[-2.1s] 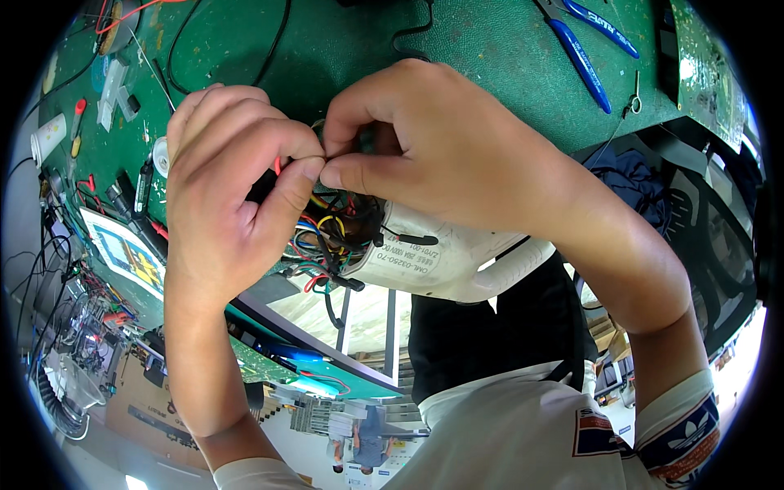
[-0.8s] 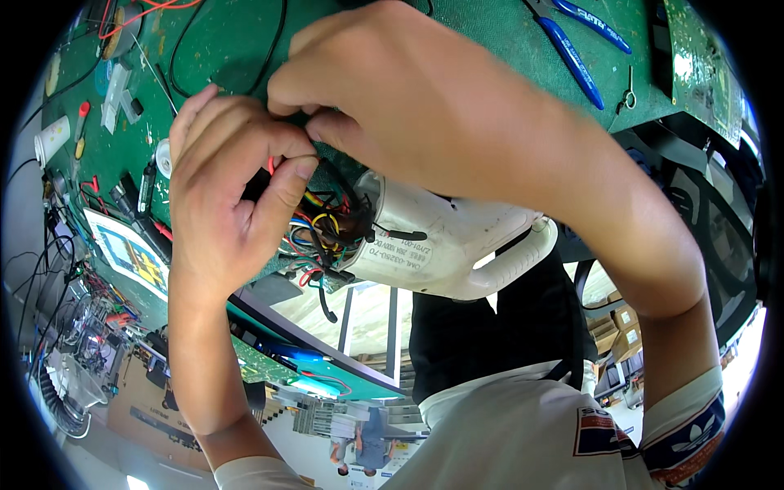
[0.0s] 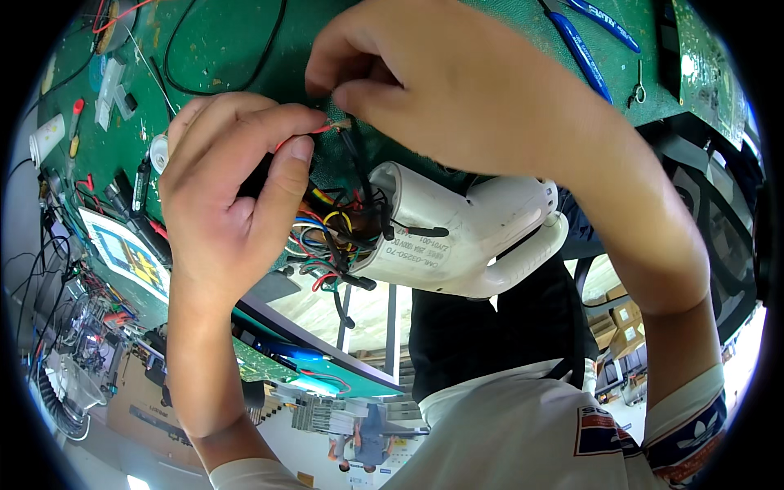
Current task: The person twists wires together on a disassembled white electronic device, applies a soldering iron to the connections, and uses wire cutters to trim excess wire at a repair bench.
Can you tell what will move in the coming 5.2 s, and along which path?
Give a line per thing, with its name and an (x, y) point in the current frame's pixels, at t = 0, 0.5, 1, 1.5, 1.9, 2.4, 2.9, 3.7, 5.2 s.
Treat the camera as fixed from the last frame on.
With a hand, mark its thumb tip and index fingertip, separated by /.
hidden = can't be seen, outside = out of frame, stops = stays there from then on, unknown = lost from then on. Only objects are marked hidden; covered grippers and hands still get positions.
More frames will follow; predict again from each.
red wire with stripped end: (301, 134) (309, 137) (296, 148) (275, 152) (274, 145) (273, 149) (272, 155) (272, 149) (272, 148)
black sheathed device cable: (358, 163) (366, 178) (364, 173) (363, 176) (366, 180) (366, 188) stops
left hand: (291, 142)/(294, 120) (295, 140)/(299, 130) (284, 149)/(297, 137) (285, 145)/(297, 137) (284, 143)/(295, 132) (281, 143)/(294, 130) (282, 149)/(296, 136) (279, 149)/(288, 135) (277, 150)/(286, 137)
right hand: (362, 113)/(354, 96) (361, 139)/(347, 119) (358, 134)/(350, 130) (351, 131)/(342, 131) (349, 134)/(337, 131) (352, 140)/(338, 138) (357, 142)/(341, 141) stops

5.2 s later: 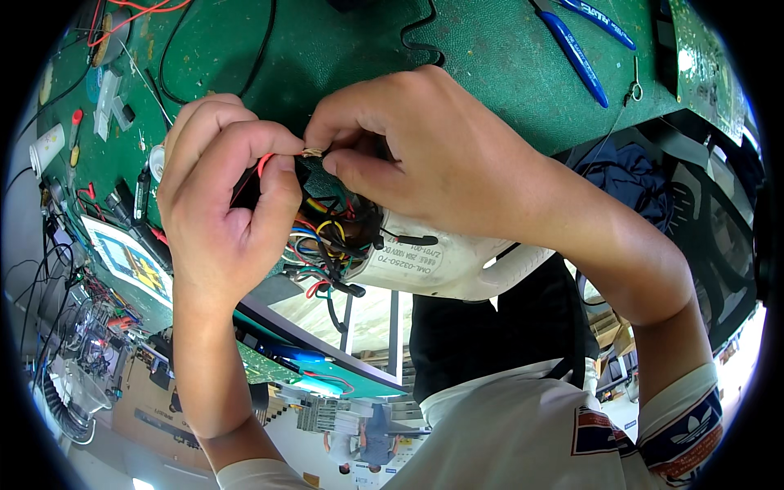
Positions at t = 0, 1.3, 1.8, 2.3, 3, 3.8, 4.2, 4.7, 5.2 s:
black soldering iron: hidden hidden hidden hidden hidden (671, 178) (470, 194) (452, 195) (448, 202)
red wire with stripped end: (267, 158) (272, 157) (280, 163) (280, 160) (281, 159) (283, 155) (279, 157) stops
black sheathed device cable: (360, 200) (362, 205) (345, 183) stops
right hand: (347, 154)/(334, 152) (349, 158)/(341, 148) (408, 180)/(371, 109) unknown

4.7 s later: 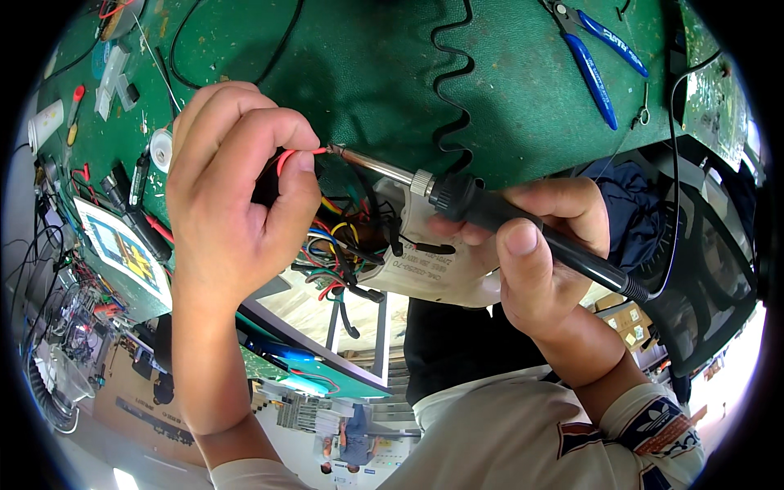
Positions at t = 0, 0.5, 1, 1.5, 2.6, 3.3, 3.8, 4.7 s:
black soldering iron: (480, 207) (476, 213) (475, 216) (471, 218) (466, 223) (473, 223) stops
right hand: (508, 236)/(516, 188) (484, 256)/(512, 200) (494, 256)/(516, 203) (466, 261)/(496, 211) (450, 265)/(488, 218) (448, 269)/(492, 223) (452, 272)/(495, 223) (459, 277)/(511, 223)

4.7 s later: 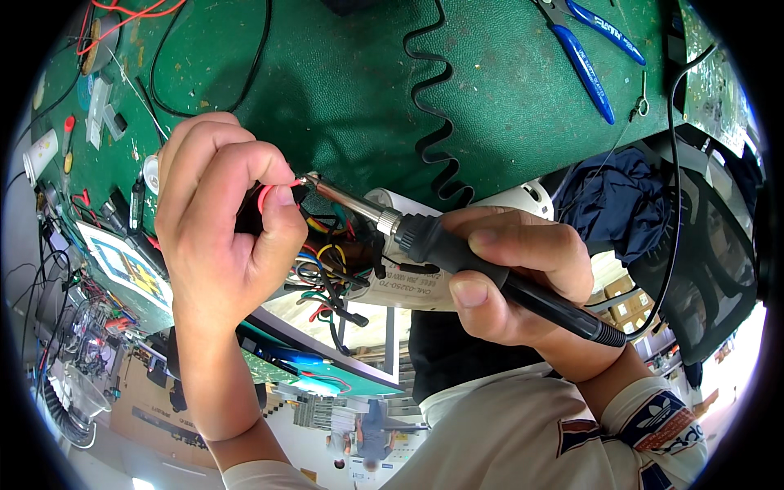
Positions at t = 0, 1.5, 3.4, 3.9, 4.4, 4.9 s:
black soldering iron: (446, 246) (437, 261) hidden hidden hidden hidden
right hand: (439, 294)/(489, 240) (428, 288)/(462, 252) unknown

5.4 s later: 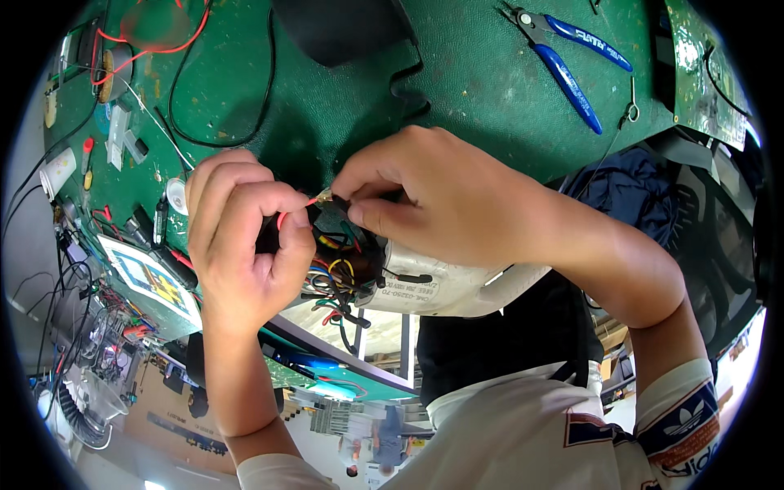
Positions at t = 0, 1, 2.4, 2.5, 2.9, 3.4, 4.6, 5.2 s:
red wire with stripped end: (294, 208) (297, 206) (300, 201) (299, 188) (298, 198) (294, 206) (299, 201) hidden
black sheathed device cable: (360, 228) (365, 237) (371, 237) (371, 237) (369, 244) (377, 239) (364, 226) (364, 226)
thick black wire: hidden hidden hidden hidden hidden hidden (346, 179) (306, 177)
left hand: (294, 208)/(288, 201) (301, 208)/(289, 200) (303, 203)/(295, 192) (298, 200)/(293, 191) (307, 210)/(304, 195) (317, 216)/(308, 195) (338, 216)/(300, 185) (308, 192)/(298, 197)
right hand: (369, 207)/(357, 200) (359, 223)/(365, 219) (361, 218)/(363, 206) (364, 218)/(368, 208) (360, 227)/(364, 207) (376, 217)/(381, 205) (348, 204)/(329, 174) (557, 77)/(580, 61)

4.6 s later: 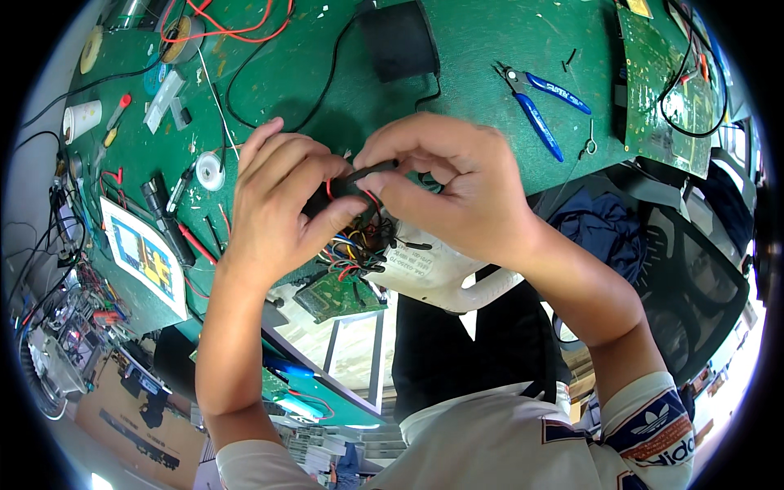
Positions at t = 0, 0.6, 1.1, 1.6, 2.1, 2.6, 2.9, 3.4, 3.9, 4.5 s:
blue-handled wire cutters: (535, 98) (543, 94) (427, 158) (435, 159) (428, 144) (427, 146) (426, 147) (430, 148) (519, 81) (527, 78)
red wire with stripped end: (328, 185) hidden hidden (347, 169) hidden hidden hidden (347, 168) (341, 161) (342, 161)
thick black wire: (374, 169) (340, 166) (355, 157) (363, 161) (357, 155) (357, 156) (357, 155) (360, 162) (339, 169) (353, 164)
left hand: (356, 203)/(332, 173) (341, 176)/(329, 181) (338, 181)/(325, 181) (340, 188)/(326, 184) (338, 187)/(322, 185) (339, 185)/(323, 186) (338, 188)/(322, 187) (338, 193)/(323, 189) (342, 181)/(326, 182) (340, 186)/(330, 178)
right hand: (377, 181)/(370, 157) (530, 118)/(548, 106) (444, 197)/(451, 161) (459, 189)/(460, 158) (450, 169)/(420, 111) (426, 176)/(420, 131) (422, 176)/(418, 132) (432, 173)/(422, 129) (510, 94)/(522, 55) (362, 180)/(356, 154)

